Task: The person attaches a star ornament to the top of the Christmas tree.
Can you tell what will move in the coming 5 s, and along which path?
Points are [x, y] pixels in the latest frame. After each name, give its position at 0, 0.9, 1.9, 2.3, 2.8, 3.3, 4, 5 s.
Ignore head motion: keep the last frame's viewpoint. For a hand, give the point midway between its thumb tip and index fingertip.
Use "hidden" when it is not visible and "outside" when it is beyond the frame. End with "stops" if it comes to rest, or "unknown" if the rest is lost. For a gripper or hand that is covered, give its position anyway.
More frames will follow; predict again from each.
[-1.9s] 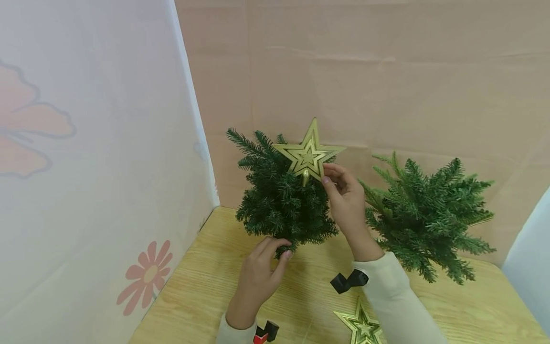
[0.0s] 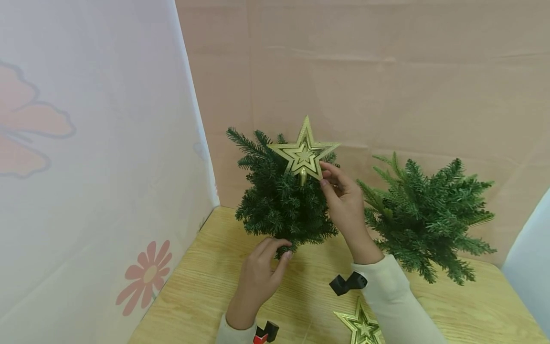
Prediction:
left hand: [296, 252] [296, 253] [299, 253] [301, 254] [302, 258] [326, 275] [337, 282] [358, 261]
right hand: [326, 173] [331, 174] [357, 202] [364, 237] [375, 272] [389, 293] [404, 314] [404, 338]

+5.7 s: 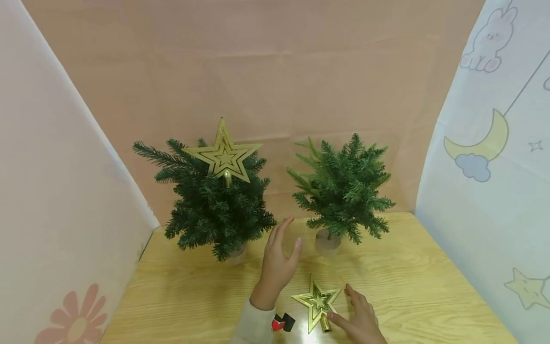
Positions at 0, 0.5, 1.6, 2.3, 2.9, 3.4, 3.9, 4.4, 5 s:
left hand: [301, 230] [305, 223] [322, 227] [321, 232] stops
right hand: [343, 302] [343, 303] [340, 305] [339, 306] [335, 306] [335, 308] [335, 311] [335, 313] [338, 314]

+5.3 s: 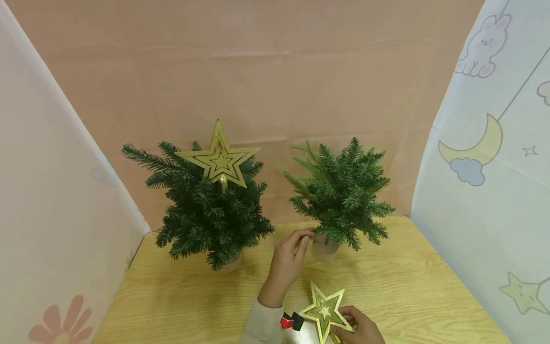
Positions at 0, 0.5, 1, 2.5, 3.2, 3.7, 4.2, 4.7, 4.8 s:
gold star tree topper: [324, 311] [329, 306] [330, 306] [345, 306] [356, 293] [374, 276] [384, 253] [378, 228] [377, 224]
right hand: [340, 324] [343, 321] [344, 320] [360, 323] [373, 314] [384, 288] [394, 264] [388, 237] [387, 232]

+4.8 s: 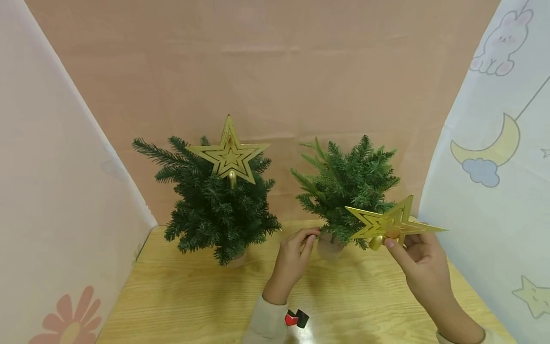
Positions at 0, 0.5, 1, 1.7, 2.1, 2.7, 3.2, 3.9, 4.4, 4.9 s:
gold star tree topper: [388, 224] [385, 203] [390, 191] [387, 169] [387, 156] [389, 135] [383, 115] [375, 104] [372, 103] [369, 106]
right hand: [397, 232] [392, 211] [393, 201] [390, 178] [391, 164] [395, 140] [386, 123] [380, 111] stops

